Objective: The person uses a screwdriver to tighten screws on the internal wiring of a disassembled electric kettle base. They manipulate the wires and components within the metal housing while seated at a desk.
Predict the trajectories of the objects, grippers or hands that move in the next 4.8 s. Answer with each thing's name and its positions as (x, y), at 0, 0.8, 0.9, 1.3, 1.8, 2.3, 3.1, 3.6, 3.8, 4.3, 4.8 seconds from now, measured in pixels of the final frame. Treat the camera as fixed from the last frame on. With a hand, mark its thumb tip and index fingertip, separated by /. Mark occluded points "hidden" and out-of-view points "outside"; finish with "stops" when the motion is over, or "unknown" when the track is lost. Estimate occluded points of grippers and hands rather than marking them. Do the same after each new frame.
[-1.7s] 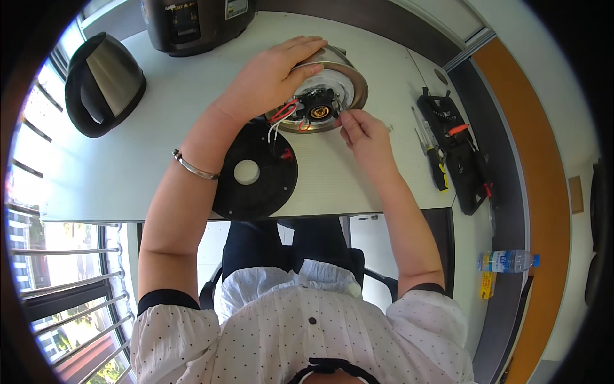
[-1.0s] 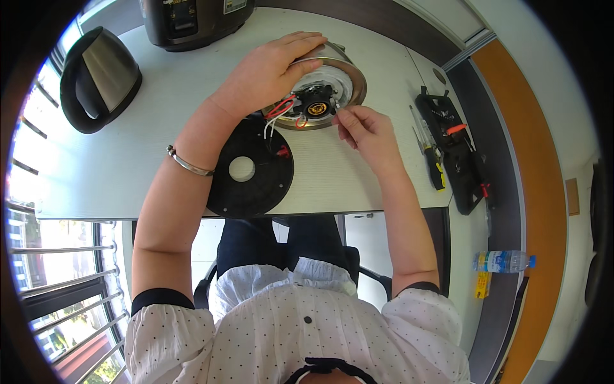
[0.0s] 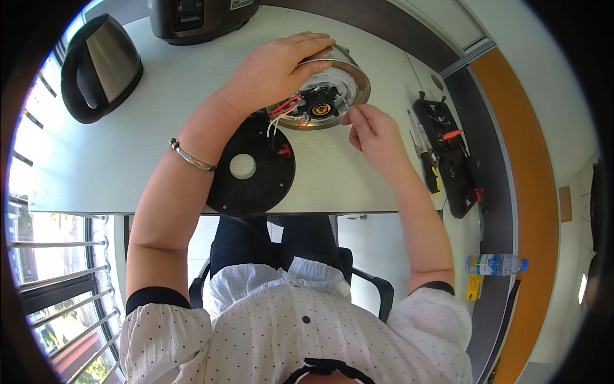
short gray metal tool bit: (346, 106) (337, 103) (336, 103) (332, 101) (332, 102) (331, 100) (328, 103) (330, 102) (329, 102) (330, 100) (334, 91)
right hand: (346, 113)/(346, 127) (339, 112)/(338, 121) (337, 112)/(337, 120) (333, 108)/(331, 119) (334, 108)/(337, 110) (333, 108)/(329, 114) (329, 112)/(325, 117) (332, 110)/(329, 110) (330, 110)/(328, 109) (331, 109)/(329, 107) (335, 104)/(337, 98)

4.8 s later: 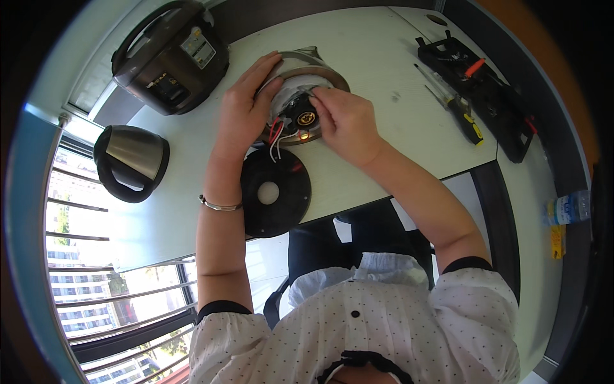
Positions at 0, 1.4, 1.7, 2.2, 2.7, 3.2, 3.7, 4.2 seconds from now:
round black plastic base cover: (271, 191) (282, 197) (290, 198) (296, 196) (297, 199) (301, 201) stops
short gray metal tool bit: (309, 93) (317, 96) (318, 93) (319, 87) (323, 90) stops
left hand: (279, 80)/(278, 58) (292, 63)/(300, 54) (292, 60)/(297, 53) (290, 55)/(296, 49) (297, 62)/(298, 53) (304, 66)/(301, 54) stops
right hand: (318, 103)/(315, 97) (323, 102)/(324, 98) (327, 108)/(326, 102) (323, 92)/(324, 92) (328, 92)/(330, 95) (331, 97)/(333, 94) (332, 97)/(338, 92) (330, 97)/(335, 97)

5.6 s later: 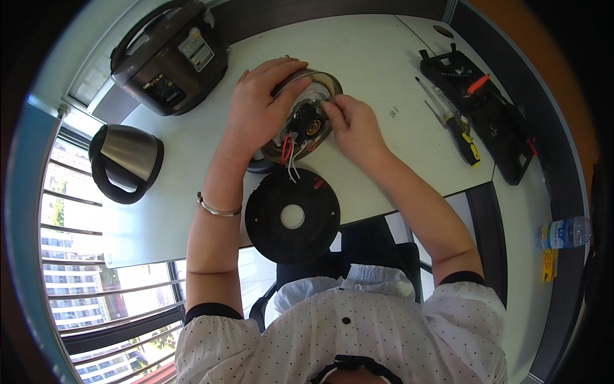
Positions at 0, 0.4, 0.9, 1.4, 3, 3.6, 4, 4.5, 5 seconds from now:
short gray metal tool bit: hidden (345, 104) (358, 116) hidden hidden hidden hidden hidden hidden
right hand: (323, 106)/(327, 115) (351, 108)/(353, 110) (364, 118)/(366, 113) (327, 109)/(328, 105) (323, 105)/(323, 103) (321, 102)/(323, 104) (324, 107)/(328, 106) (324, 106)/(326, 106) (319, 103)/(321, 106)

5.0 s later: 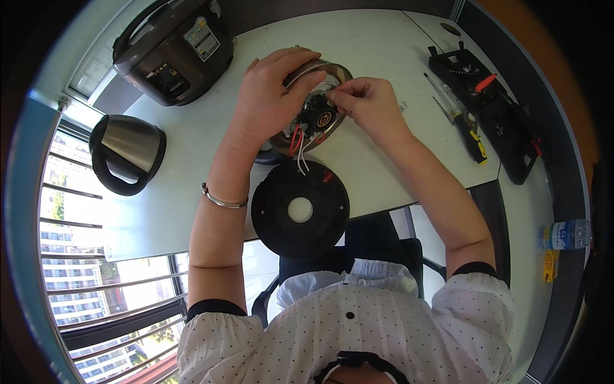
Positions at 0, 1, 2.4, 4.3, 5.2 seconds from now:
right hand: (329, 94)/(331, 98) (351, 94)/(353, 92) (385, 111)/(388, 109) (455, 112)/(457, 107) (451, 113)/(452, 112)

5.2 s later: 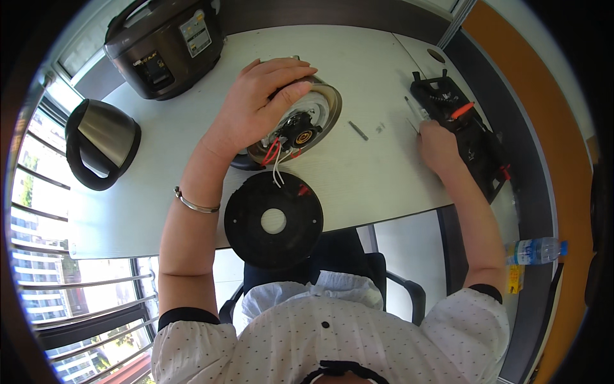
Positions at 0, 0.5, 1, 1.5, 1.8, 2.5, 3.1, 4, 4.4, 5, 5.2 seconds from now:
small thin metal screwdriver: (414, 129) (393, 116) (331, 94) (316, 98) (316, 101) (319, 102) (318, 103) (315, 103) (314, 104) (309, 102) (308, 101)
left hand: (299, 86)/(307, 71) (299, 86)/(308, 71) (301, 86)/(309, 72) (297, 82)/(305, 72) (296, 82)/(306, 73) (295, 80)/(305, 73) (294, 80)/(306, 74) (277, 75)/(288, 80) (280, 74)/(297, 77) stops
right hand: (425, 136)/(425, 135) (410, 113)/(407, 111) (355, 81)/(353, 80) (330, 87)/(329, 84) (321, 89)/(326, 86) (321, 90)/(328, 88) (321, 89)/(326, 87) (294, 88)/(300, 87) (307, 87)/(317, 87) (297, 82)/(314, 88) (298, 80)/(314, 86)

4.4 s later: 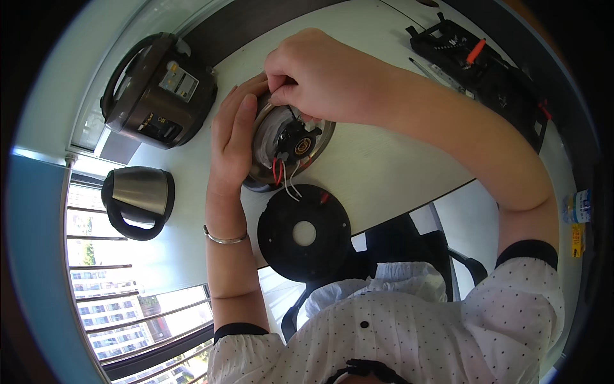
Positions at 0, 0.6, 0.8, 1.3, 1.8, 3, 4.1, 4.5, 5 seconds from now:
small thin metal screwdriver: (292, 113) (288, 112) (287, 112) (298, 113) (299, 110) hidden (315, 132) stops
left hand: (249, 98)/(272, 90) (248, 98)/(269, 91) (248, 97)/(271, 88) (247, 96)/(275, 85) (247, 98)/(273, 85) (266, 108)/(277, 85) (253, 106)/(262, 79) (250, 106)/(261, 79) (254, 111)/(265, 83)
right hand: (280, 99)/(290, 94) (269, 98)/(287, 97) (270, 95)/(288, 94) (295, 91)/(306, 90) (299, 92)/(308, 93) (327, 102)/(330, 103) (339, 137)/(339, 139) (335, 135)/(337, 136) (337, 133)/(338, 131)

